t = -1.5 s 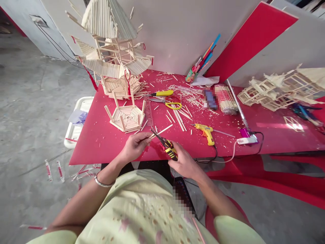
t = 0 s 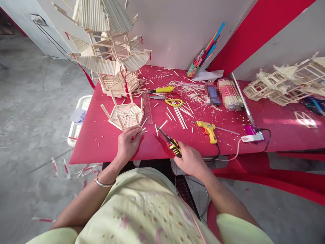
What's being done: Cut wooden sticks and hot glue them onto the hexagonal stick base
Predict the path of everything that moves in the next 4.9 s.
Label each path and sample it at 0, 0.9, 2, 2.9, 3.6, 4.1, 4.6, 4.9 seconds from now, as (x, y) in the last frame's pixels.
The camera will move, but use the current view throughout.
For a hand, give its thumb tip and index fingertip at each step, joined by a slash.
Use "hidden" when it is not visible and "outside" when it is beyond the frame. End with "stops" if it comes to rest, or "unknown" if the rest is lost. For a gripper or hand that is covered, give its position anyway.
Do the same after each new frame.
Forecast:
yellow and black snips: (171, 144) (169, 147) (179, 144) (180, 142) (182, 139) stops
left hand: (144, 133)/(146, 132) (160, 134)/(159, 133) (157, 133)/(154, 135) (156, 134)/(155, 135) (147, 138)/(146, 139) (133, 138)/(136, 137) (124, 131)/(126, 131) (122, 132)/(124, 130)
right hand: (177, 155)/(176, 150) (177, 157)/(178, 150) (187, 156)/(190, 144) (186, 154)/(190, 141) (181, 146)/(192, 136) (151, 138)/(149, 134) (139, 120)/(139, 121) (140, 122)/(139, 121)

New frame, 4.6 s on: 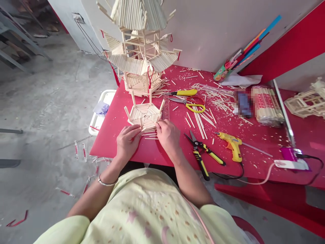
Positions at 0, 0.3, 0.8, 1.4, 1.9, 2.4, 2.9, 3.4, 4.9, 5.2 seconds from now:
bunch of short cut wooden sticks: (150, 135) (150, 135) (150, 135) (150, 135) (150, 135) (150, 135) (158, 135) (149, 132) (147, 136) (152, 133)
short wooden stick: (173, 135) (173, 135) (173, 135) (173, 135) (172, 133) (170, 129) (169, 132) (166, 134) hidden hidden
left hand: (141, 132)/(143, 132) (139, 133)/(142, 131) (128, 125)/(127, 118) (134, 125)/(134, 120) (146, 140)/(146, 138) (151, 139)/(151, 141) (153, 137)/(154, 139) (153, 136)/(155, 140) (148, 132)/(151, 135) (155, 133)/(158, 135)
right hand: (157, 123)/(157, 124) (158, 125)/(157, 124) (143, 129)/(141, 135) (145, 130)/(142, 136) (167, 138)/(167, 142) (175, 133)/(174, 134) (174, 137)/(172, 137) (165, 136)/(162, 140) (166, 133)/(164, 131) (166, 135)/(164, 135)

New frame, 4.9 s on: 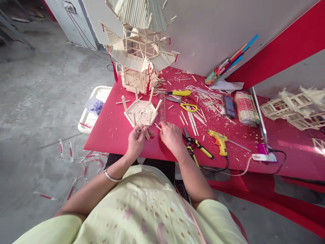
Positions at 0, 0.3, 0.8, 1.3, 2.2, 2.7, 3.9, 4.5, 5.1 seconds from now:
bunch of short cut wooden sticks: (144, 131) (150, 129) (157, 131) (158, 133) (154, 128) (155, 130) (156, 139) (155, 140) (157, 138)
left hand: (147, 127)/(149, 130) (153, 128)/(156, 130) (158, 132)/(160, 126) (160, 133)/(163, 133) (157, 130)/(160, 130) (158, 131)/(159, 127) (152, 140)/(157, 122) (155, 139)/(157, 142) (159, 140)/(168, 133)
right hand: (163, 129)/(161, 128) (163, 130)/(161, 131) (158, 133)/(155, 133) (158, 136)/(155, 136) (161, 138)/(158, 136) (158, 137)/(154, 133) (154, 139)/(153, 138) stops

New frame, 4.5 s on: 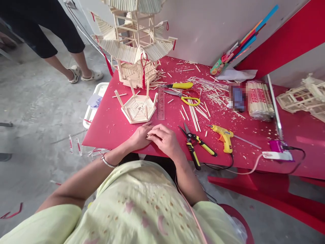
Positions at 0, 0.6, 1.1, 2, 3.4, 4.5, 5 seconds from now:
left hand: (152, 136)/(154, 138) (156, 136)/(165, 129) (158, 140)/(163, 134) (155, 139)/(155, 131) (150, 146)/(155, 141) (151, 144)/(155, 142) (114, 121)/(118, 122)

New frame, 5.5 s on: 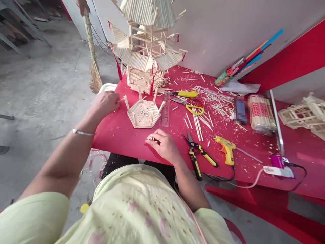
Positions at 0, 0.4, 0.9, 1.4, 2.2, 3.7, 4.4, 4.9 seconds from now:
bunch of short cut wooden sticks: (152, 139) (153, 142) (154, 142) (157, 142) (158, 144) (158, 144) (159, 148) (159, 149)
short wooden stick: (120, 100) (141, 141) hidden hidden hidden hidden hidden hidden
left hand: (116, 108)/(115, 109) (141, 144)/(143, 144) (151, 143)/(155, 134) (154, 144)/(163, 127) (158, 147)/(166, 128) (155, 160)/(166, 153) (153, 160)/(157, 158) (153, 160)/(156, 158)
right hand: (146, 141)/(147, 141) (147, 143)/(148, 143) (150, 143)/(149, 143) (153, 143)/(151, 142) (155, 144)/(153, 144) (155, 150)/(154, 139) (150, 150)/(144, 144) (150, 150)/(143, 143)

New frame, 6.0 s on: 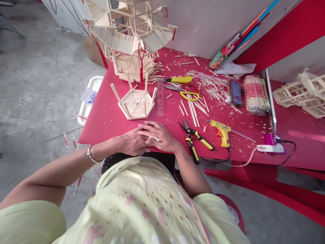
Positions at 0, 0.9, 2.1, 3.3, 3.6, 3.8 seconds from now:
bunch of short cut wooden sticks: (154, 139) (154, 140) (154, 139) (157, 133) (157, 127) (155, 126)
left hand: (150, 150)/(153, 146) (151, 152)/(156, 147) (150, 152)/(162, 144) (151, 136)/(152, 136) (149, 130)/(150, 131) (149, 130)/(149, 131)
right hand: (146, 142)/(138, 133) (148, 145)/(142, 134) (153, 143)/(152, 140) (151, 132)/(149, 132) (147, 126)/(148, 128) (146, 124)/(149, 127)

